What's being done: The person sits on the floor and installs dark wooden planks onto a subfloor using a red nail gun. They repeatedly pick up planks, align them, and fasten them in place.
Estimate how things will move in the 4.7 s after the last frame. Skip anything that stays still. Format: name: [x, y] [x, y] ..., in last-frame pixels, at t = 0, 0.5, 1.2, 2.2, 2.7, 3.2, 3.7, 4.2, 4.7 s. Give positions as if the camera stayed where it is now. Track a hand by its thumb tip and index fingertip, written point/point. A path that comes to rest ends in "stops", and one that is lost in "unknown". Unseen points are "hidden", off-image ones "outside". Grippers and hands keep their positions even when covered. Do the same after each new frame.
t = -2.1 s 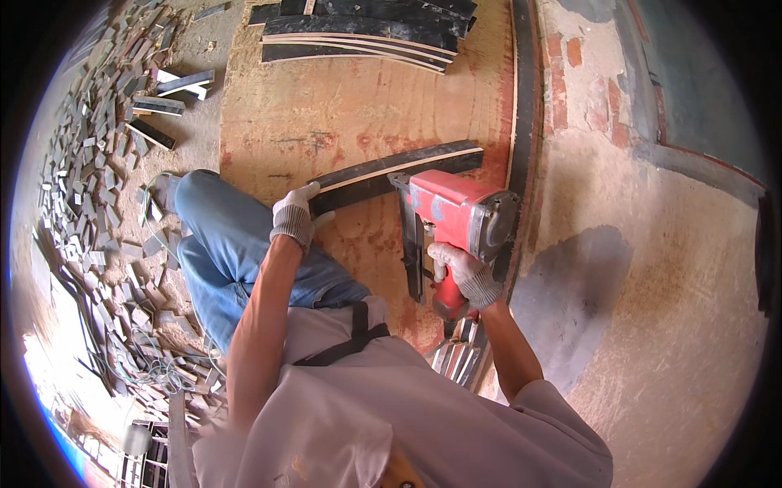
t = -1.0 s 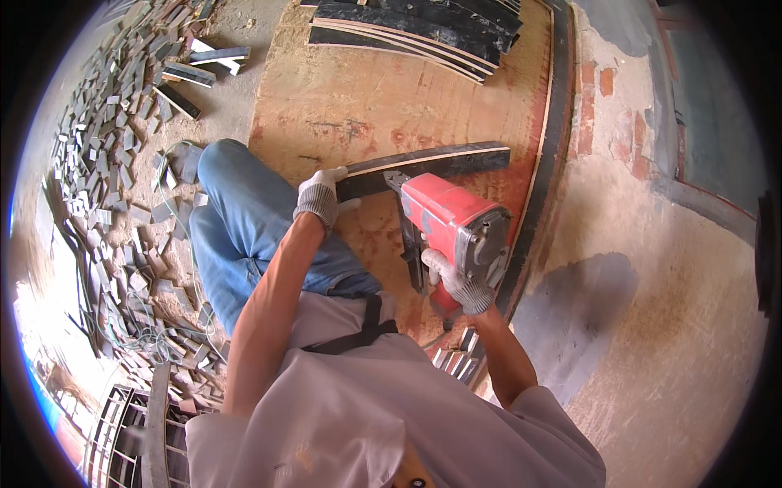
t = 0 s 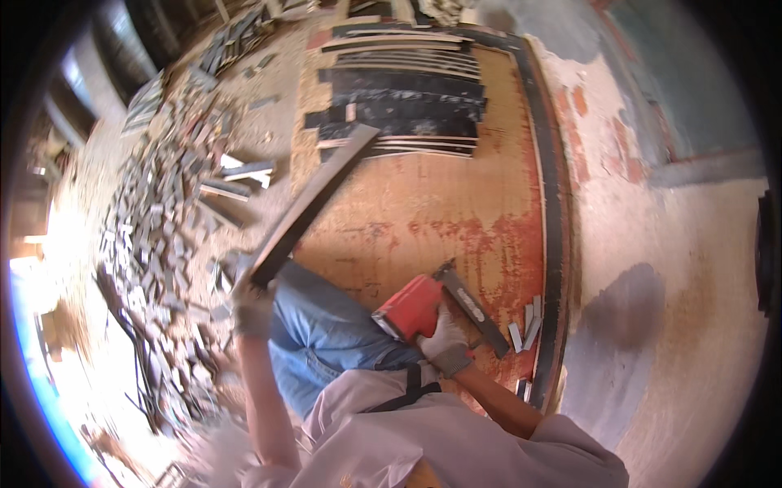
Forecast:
dark layered plank: [313, 201] [231, 199] stops
dark plank with white smears: hidden [388, 139] [382, 239] [388, 225] [403, 206] [398, 259] [382, 258] stops
dark plank with pale edge: hidden [387, 147] [377, 252] [389, 249] [387, 248] [398, 262] [382, 255] [381, 247] [384, 248]
left hand: [271, 285]/[261, 265] [288, 272]/[302, 265] [316, 252]/[293, 239] [319, 240]/[305, 237] [313, 245]/[300, 239] [307, 252]/[298, 255] [306, 254]/[296, 251] stops
right hand: [418, 330]/[444, 302] [435, 157]/[458, 112] [450, 250]/[451, 227] [463, 214]/[466, 196] [476, 208]/[475, 201] [476, 253]/[476, 246] [459, 249]/[459, 248] stops

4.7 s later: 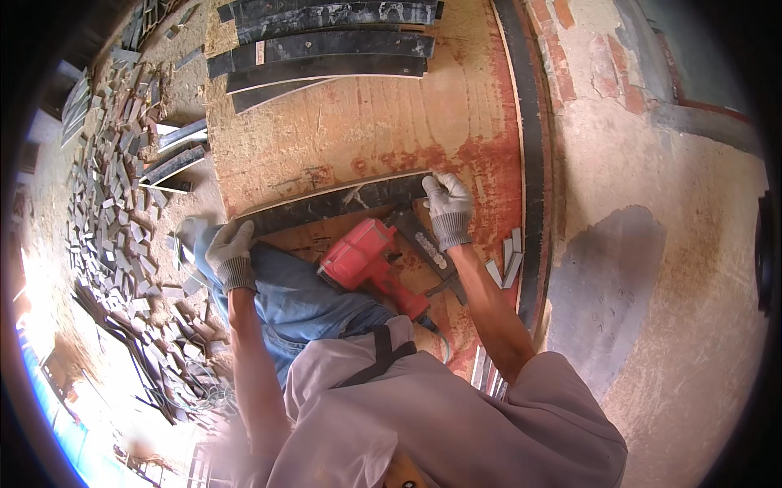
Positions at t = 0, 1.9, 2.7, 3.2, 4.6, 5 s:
red nail gun: [374, 261] [374, 261] [487, 241] [483, 221] [428, 219] [434, 224]
dark plank with white smears: [336, 203] [339, 199] [339, 200] [344, 199] [330, 204] [311, 207]
left hand: [248, 222]/[237, 217] [336, 191]/[331, 190] [338, 189]/[332, 189] [341, 189]/[332, 188] [336, 187]/[328, 184] [257, 196]/[239, 207]
right hand: [425, 179]/[427, 176] [399, 239]/[422, 205] [476, 266]/[468, 258] [475, 237]/[479, 250] [421, 241]/[414, 238] [425, 237]/[426, 249]

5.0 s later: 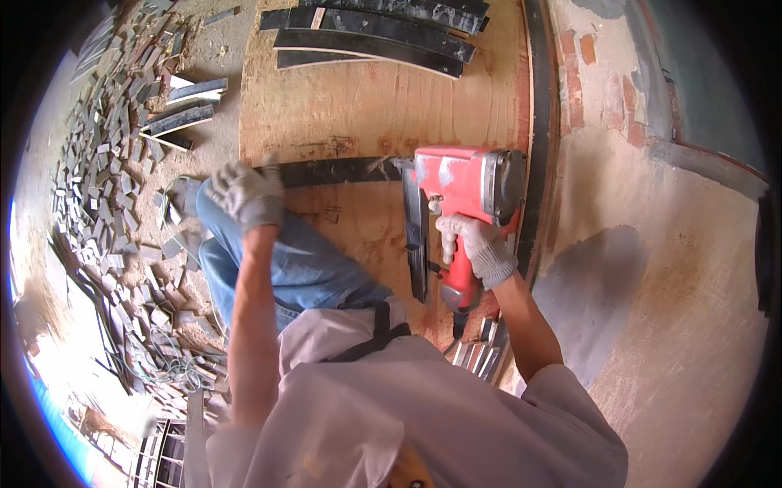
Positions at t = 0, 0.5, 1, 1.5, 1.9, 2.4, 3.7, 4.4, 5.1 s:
red nail gun: [458, 204] [477, 226] [455, 228] [450, 227] [432, 232] [423, 234] [381, 234] stops
dark plank with white smears: [336, 171] [398, 178] [406, 180] [403, 173] [409, 169] [412, 166] [175, 124] stops
pair of black planks: hidden hidden hidden hidden hidden hidden [358, 48] [361, 155] [361, 162]
left hand: [279, 152]/[255, 160] [317, 185]/[311, 185] [330, 183]/[333, 190] [338, 204]/[328, 190] [349, 201]/[328, 188] [339, 190]/[326, 191] [245, 193]/[234, 186] [279, 160]/[261, 154] [273, 158]/[263, 154]
right hand: [444, 217]/[442, 228] [460, 243]/[461, 256] [440, 250]/[438, 262] [432, 254]/[430, 263] [413, 257]/[410, 246] [405, 260]/[405, 249] [447, 69]/[445, 46] [434, 155]/[453, 133] [444, 160]/[444, 158]

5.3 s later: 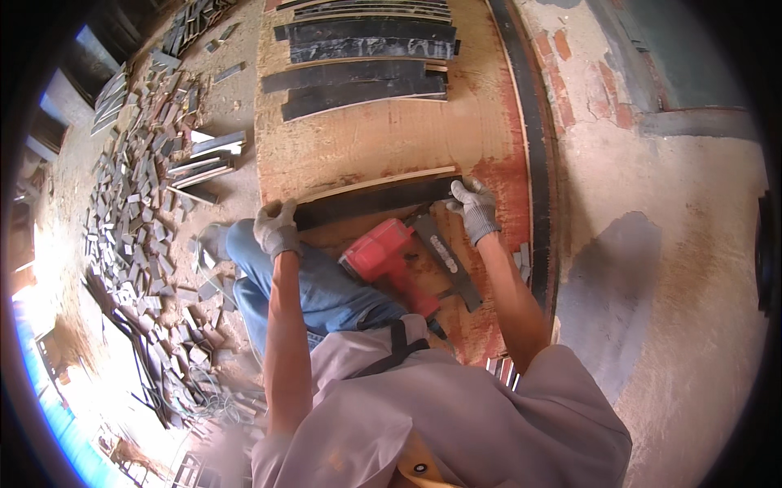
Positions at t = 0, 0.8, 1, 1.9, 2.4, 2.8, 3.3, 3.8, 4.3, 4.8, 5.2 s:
left hand: [293, 200]/[283, 201] [280, 204]/[278, 204] [292, 205]/[283, 202] [288, 210]/[281, 203] [290, 208]/[282, 202] [285, 212]/[276, 208] [285, 212]/[276, 211] [287, 214]/[278, 210] [283, 215]/[278, 212] [362, 192]/[356, 184] [374, 189]/[369, 187]

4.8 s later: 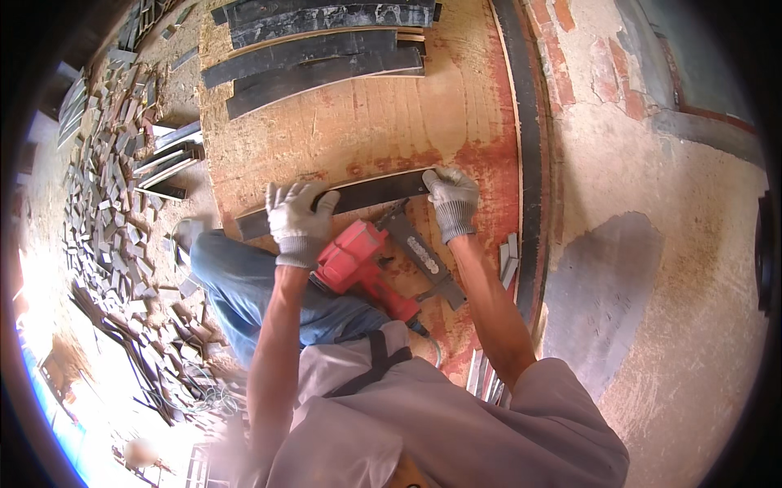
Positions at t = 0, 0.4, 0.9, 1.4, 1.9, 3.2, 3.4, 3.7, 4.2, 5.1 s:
red nail gun: [367, 264] [367, 264] [368, 261] [494, 249] [493, 216] [442, 220] [447, 226] [452, 232] [442, 254] [414, 259]
pair of black planks: [340, 198] [347, 198] [346, 196] [347, 194] [349, 194] [344, 195] [333, 195] [350, 186] [398, 194] [404, 188]
left hand: [325, 194]/[318, 185] [339, 189]/[333, 187] [337, 188]/[330, 187] [335, 187]/[328, 189] [336, 187]/[329, 189] [340, 187]/[331, 187] [283, 191]/[252, 195] [256, 203]/[258, 219] [339, 235]/[330, 227] [327, 214]/[334, 219]
right hand: [426, 172]/[430, 170] [431, 175]/[435, 170] [357, 290]/[389, 248] [476, 271]/[469, 259] [480, 234]/[475, 234] [432, 241]/[427, 245] [432, 244]/[432, 255] [443, 248]/[440, 257] [435, 275]/[435, 287] [410, 286]/[410, 296]

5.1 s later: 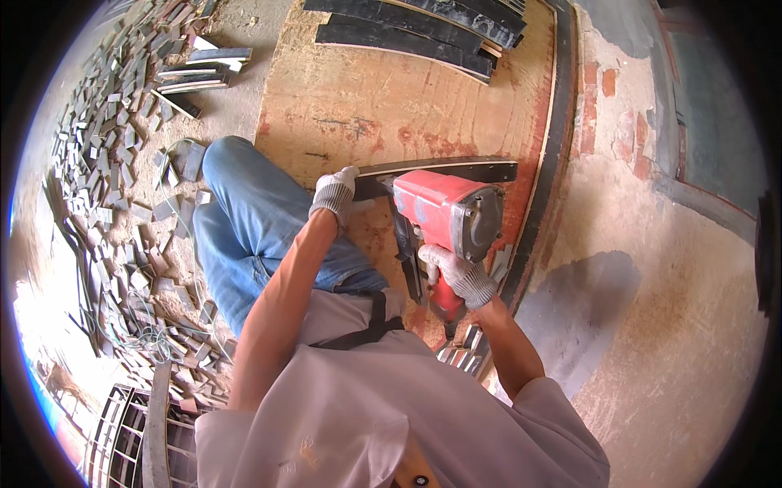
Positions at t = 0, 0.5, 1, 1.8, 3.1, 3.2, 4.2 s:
red nail gun: [440, 223] [457, 221] [401, 219] [395, 211] stops
pair of black planks: [428, 171] [422, 169] [219, 31] [237, 32] stops
pair of dark gray planks: [407, 45] [407, 45] [407, 45] [384, 53] [388, 129] [388, 130] [395, 115]
left hand: [354, 167]/[356, 175] [363, 199]/[349, 175] [208, 135]/[240, 126] [318, 155]/[306, 145] [292, 102]/[288, 102] [292, 102]/[287, 102] [287, 105]/[282, 107]
right hand: [424, 251]/[420, 262] [438, 257]/[429, 253] [380, 242]/[418, 213] [439, 84]/[470, 80] [452, 160]/[469, 149] [452, 160]/[468, 150] [475, 129]/[475, 128]

